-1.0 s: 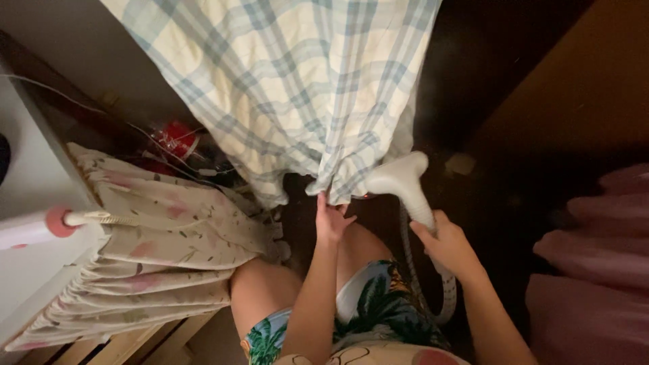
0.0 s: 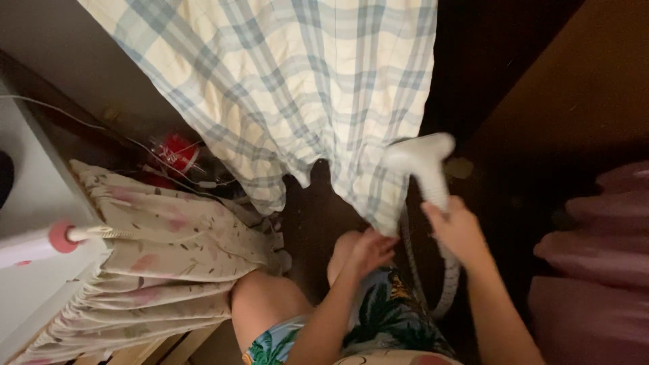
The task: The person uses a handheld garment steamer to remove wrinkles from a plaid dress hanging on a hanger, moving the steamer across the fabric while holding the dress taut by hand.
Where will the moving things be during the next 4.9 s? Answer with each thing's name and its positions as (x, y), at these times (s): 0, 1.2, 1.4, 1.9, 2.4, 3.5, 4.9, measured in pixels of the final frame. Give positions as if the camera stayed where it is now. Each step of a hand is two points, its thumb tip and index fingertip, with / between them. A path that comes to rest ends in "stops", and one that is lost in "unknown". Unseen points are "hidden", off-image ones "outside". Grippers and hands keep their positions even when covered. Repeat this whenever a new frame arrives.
white handheld garment steamer: (424, 162) (354, 176) (348, 145) (345, 141) (391, 167) (310, 186) (273, 159)
blue and cream plaid dress: (299, 91) (304, 100) (297, 102) (299, 103) (314, 79) (303, 95) (314, 84)
left hand: (380, 233)/(384, 226) (363, 226)/(362, 223) (362, 223)/(359, 216) (365, 226)/(364, 223) (302, 209)/(323, 204) (319, 224)/(317, 222) (289, 204)/(284, 203)
right hand: (428, 206)/(442, 210) (366, 211)/(381, 206) (363, 188)/(381, 182) (360, 182)/(377, 179) (402, 211)/(415, 209) (323, 209)/(342, 202) (303, 198)/(319, 186)

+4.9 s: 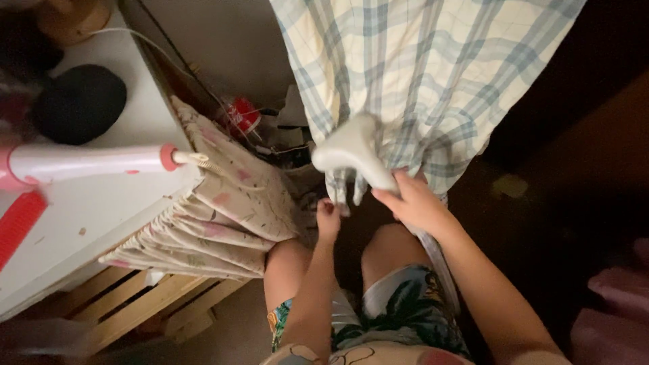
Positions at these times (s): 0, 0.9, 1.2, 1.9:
white handheld garment steamer: (353, 150) (321, 146) (322, 146) outside
blue and cream plaid dress: (411, 86) (381, 82) (388, 62) (394, 2)
left hand: (340, 199)/(335, 196) (336, 231)/(337, 223) (340, 234)/(341, 244) (342, 231)/(326, 228)
right hand: (375, 193)/(389, 185) (338, 180)/(354, 178) (342, 180)/(362, 172) outside

